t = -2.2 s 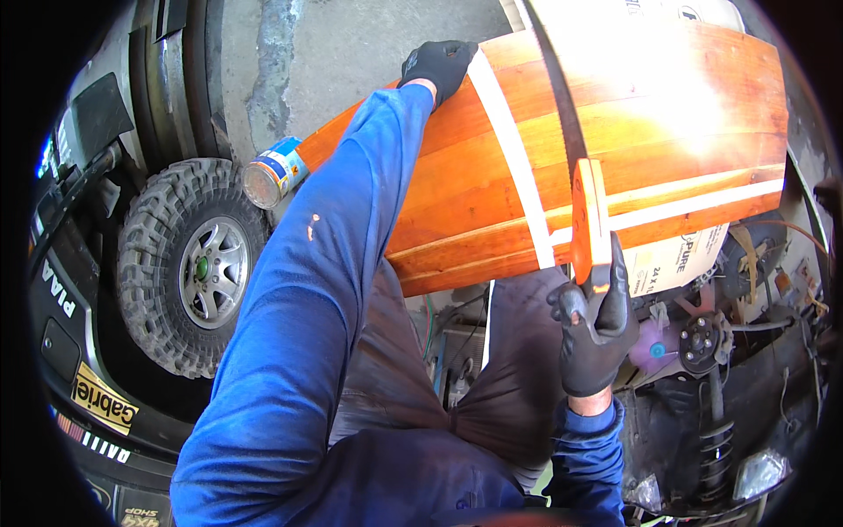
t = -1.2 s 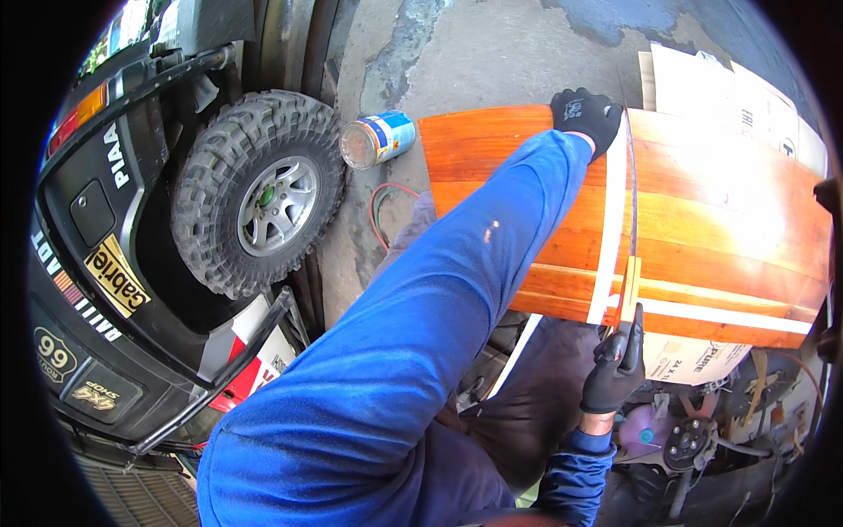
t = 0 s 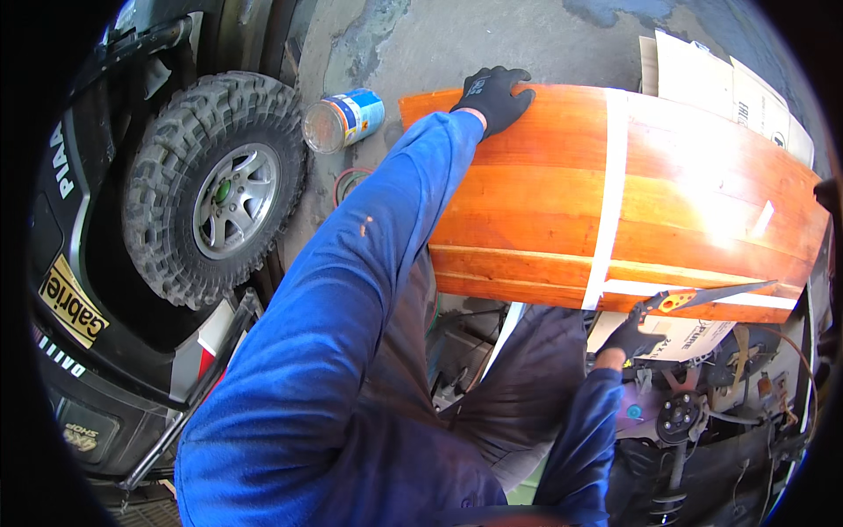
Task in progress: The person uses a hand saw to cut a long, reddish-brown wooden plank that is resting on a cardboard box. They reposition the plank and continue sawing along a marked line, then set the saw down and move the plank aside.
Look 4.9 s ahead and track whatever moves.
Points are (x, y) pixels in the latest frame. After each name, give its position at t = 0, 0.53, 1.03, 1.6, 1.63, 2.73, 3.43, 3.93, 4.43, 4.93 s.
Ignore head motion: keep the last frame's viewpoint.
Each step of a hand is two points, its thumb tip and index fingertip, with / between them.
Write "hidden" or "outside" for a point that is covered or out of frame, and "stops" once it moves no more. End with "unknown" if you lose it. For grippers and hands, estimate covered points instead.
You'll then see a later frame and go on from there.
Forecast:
hand saw with orange and black handle: (705, 296) (690, 299) (690, 299) (690, 299) (690, 299) (690, 299) (690, 299) (690, 299) (694, 298) (754, 319)
reddish-brown wooden plank with tape lines: (626, 198) (623, 195) (622, 203) (619, 194) (619, 194) (616, 188) (633, 192) (645, 198) stops
blue metal paint can: (344, 120) (344, 120) (349, 122) (354, 102) (354, 105) (407, 92) stops
left hand: (531, 94)/(524, 77) (520, 87)/(519, 71) (316, 113)/(308, 119) (314, 94)/(320, 92) (314, 99)/(320, 97) (394, 85)/(400, 80) (529, 159)/(556, 97) (528, 158)/(566, 94) (527, 157)/(567, 95) (545, 140)/(566, 90)
right hand: (636, 303)/(660, 330) (591, 295)/(577, 272) (592, 303)/(579, 284) (583, 319)/(568, 299) (583, 320)/(568, 300) (585, 293)/(568, 274) (572, 276)/(550, 268) (619, 304)/(655, 314) (628, 300)/(666, 305) (676, 373)/(694, 357)

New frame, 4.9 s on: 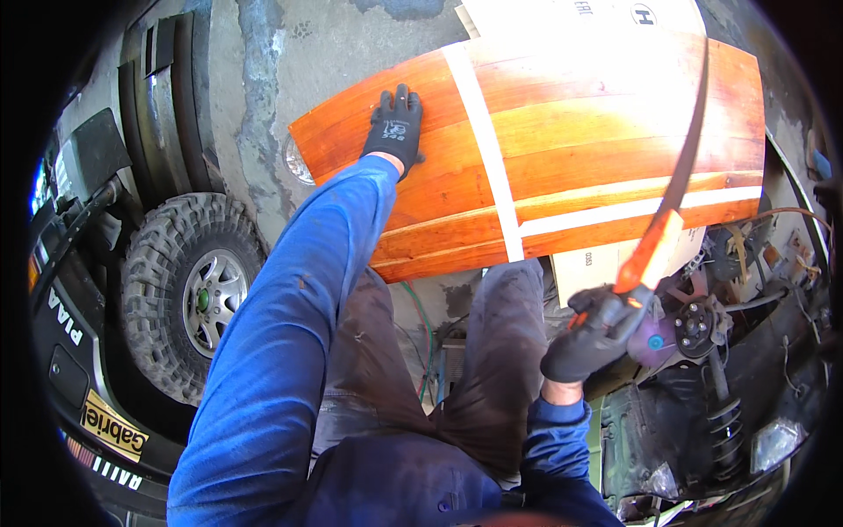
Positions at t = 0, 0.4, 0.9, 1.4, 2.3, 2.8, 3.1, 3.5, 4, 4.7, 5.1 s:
hand saw with orange and black handle: (674, 198) (534, 157) (515, 174) (510, 186) (485, 89) (479, 75) (484, 92) (485, 92) (486, 80) (504, 175) (485, 100)
left hand: (419, 145)/(414, 94) (449, 64)/(429, 40) (450, 42)/(450, 42) (448, 41)/(447, 44) (462, 81)/(446, 46) (442, 151)/(439, 80) stops
right hand: (612, 295)/(637, 269) (538, 265)/(551, 231) (527, 269)/(537, 231) (517, 277)/(531, 238) (504, 160)/(516, 131) (496, 134)/(503, 112) (500, 157)/(509, 140) (507, 162)/(519, 146) (508, 154)/(514, 134) (509, 237)/(520, 201) (491, 172)/(509, 143)

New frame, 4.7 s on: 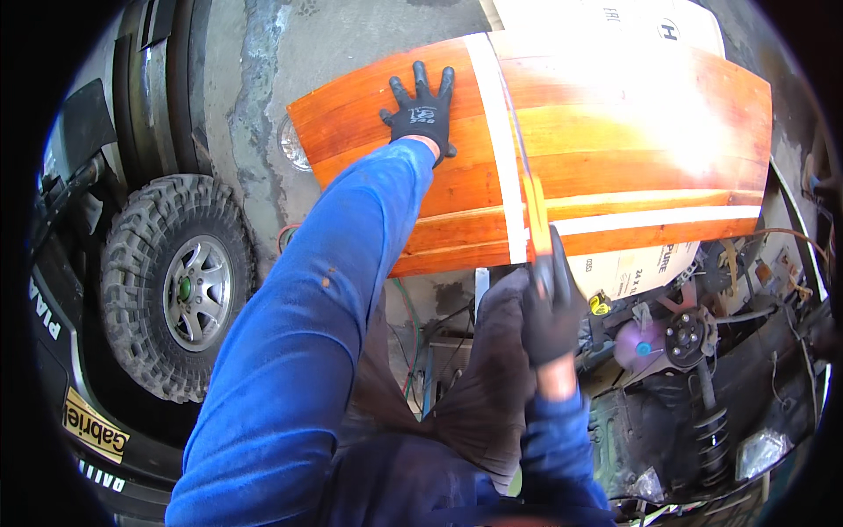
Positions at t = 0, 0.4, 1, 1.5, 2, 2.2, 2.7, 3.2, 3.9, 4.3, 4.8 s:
hand saw with orange and black handle: (531, 178) (511, 96) (535, 177) (534, 161) (588, 204) (600, 203) (605, 189) stops
reddish-brown wooden plank with tape lines: (540, 148) (540, 147) (540, 143) (525, 130) (512, 120) (500, 126) (500, 102) (551, 86) (575, 72) (588, 87) (535, 134)
right hand: (530, 243)/(542, 206) (511, 172)/(530, 144) (547, 245)/(558, 215) (542, 233)/(554, 207) (503, 273)/(534, 243) (536, 254)/(561, 233) (536, 256)/(555, 235) (572, 414)/(593, 406) outside (592, 526)/(587, 521) outside

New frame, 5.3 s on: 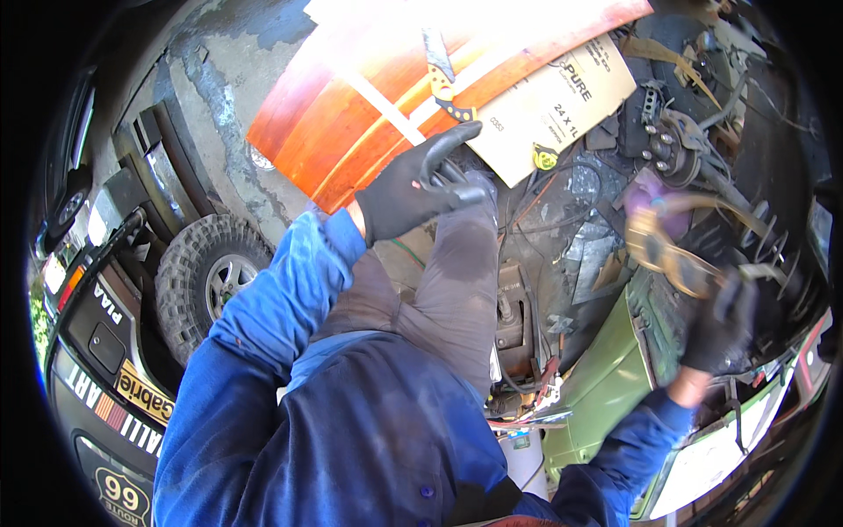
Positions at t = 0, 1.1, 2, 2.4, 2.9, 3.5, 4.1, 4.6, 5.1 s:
hand saw with orange and black handle: (440, 69) (440, 69) (437, 63) (453, 51) (388, 55) (324, 67) (327, 73) (318, 55) (315, 58)
amber-framed safety glasses: (678, 257) (213, 255) hidden hidden hidden hidden hidden hidden hidden
left hand: (471, 197)/(470, 134) (163, 364)/(120, 311) (329, 141)/(299, 106) (346, 137)/(310, 107) (336, 122)/(312, 87) unknown
right hand: (731, 287)/(738, 277) (322, 441)/(291, 277) (451, 105)/(469, 69) (467, 119)/(476, 77) (419, 114)/(431, 85) (353, 104)/(362, 83) (358, 108)/(367, 85) (339, 76)/(355, 59) (339, 79)/(353, 62)

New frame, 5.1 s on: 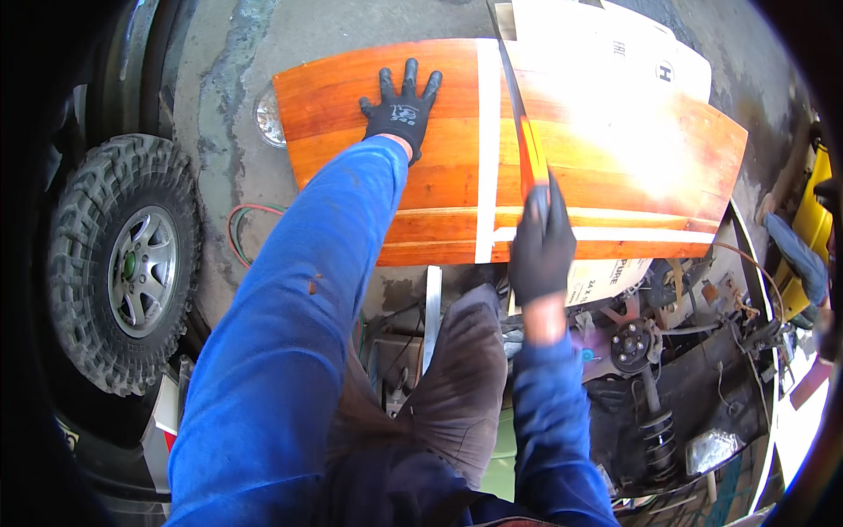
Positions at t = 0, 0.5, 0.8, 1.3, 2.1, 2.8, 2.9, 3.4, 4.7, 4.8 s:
hand saw with orange and black handle: (526, 121) (520, 96) (514, 95) (532, 130) (535, 182) (510, 92) (512, 93) (502, 128) (520, 106) (518, 105)
left hand: (408, 146)/(438, 76) (412, 144)/(438, 74) (444, 121)/(465, 55) (444, 124)/(466, 57) (444, 124)/(466, 61) (441, 128)/(464, 64) (442, 130)/(464, 66) (433, 137)/(458, 58) (449, 134)/(474, 59) (449, 138)/(473, 58)
right hand: (536, 198)/(549, 173) (520, 159)/(531, 141) (524, 153)/(526, 140) (547, 209)/(548, 185) (542, 267)/(552, 236) (518, 149)/(531, 127) (517, 145)/(530, 124) (508, 196)/(522, 166) (526, 152)/(517, 146) (520, 159)/(526, 141)

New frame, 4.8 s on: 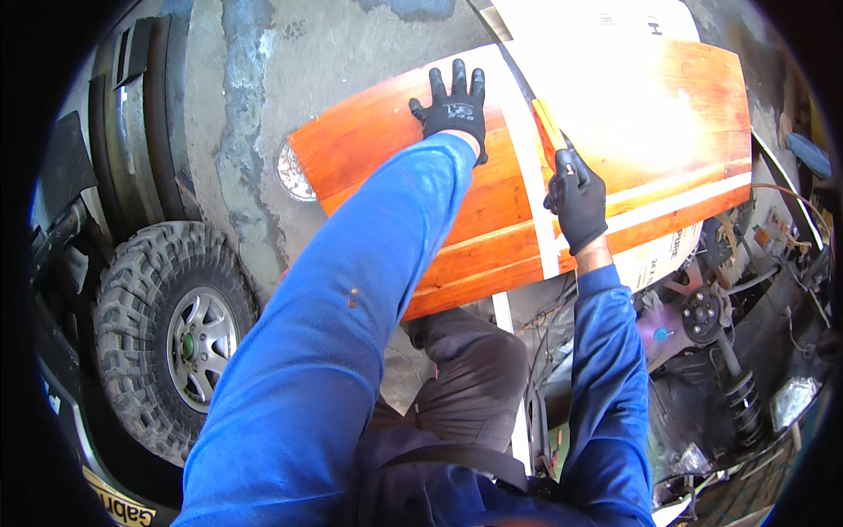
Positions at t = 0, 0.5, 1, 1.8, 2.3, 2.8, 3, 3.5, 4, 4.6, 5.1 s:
hand saw with orange and black handle: (537, 105) (543, 102) (540, 108) (538, 108) (556, 158) (532, 96) (574, 177) (521, 72) (516, 66) (513, 54) (557, 124)
left hand: (481, 156)/(478, 70) (482, 152)/(478, 62) (476, 139)/(474, 56) stops
right hand: (558, 161)/(556, 140) (578, 143)/(576, 109) (561, 154)/(565, 120) (560, 139)/(551, 119) (573, 214)/(578, 183) (544, 136)/(542, 114) (596, 240)/(597, 212) (539, 109)/(535, 93) (537, 107)/(532, 95) (532, 82)/(522, 85) (580, 176)/(576, 154)

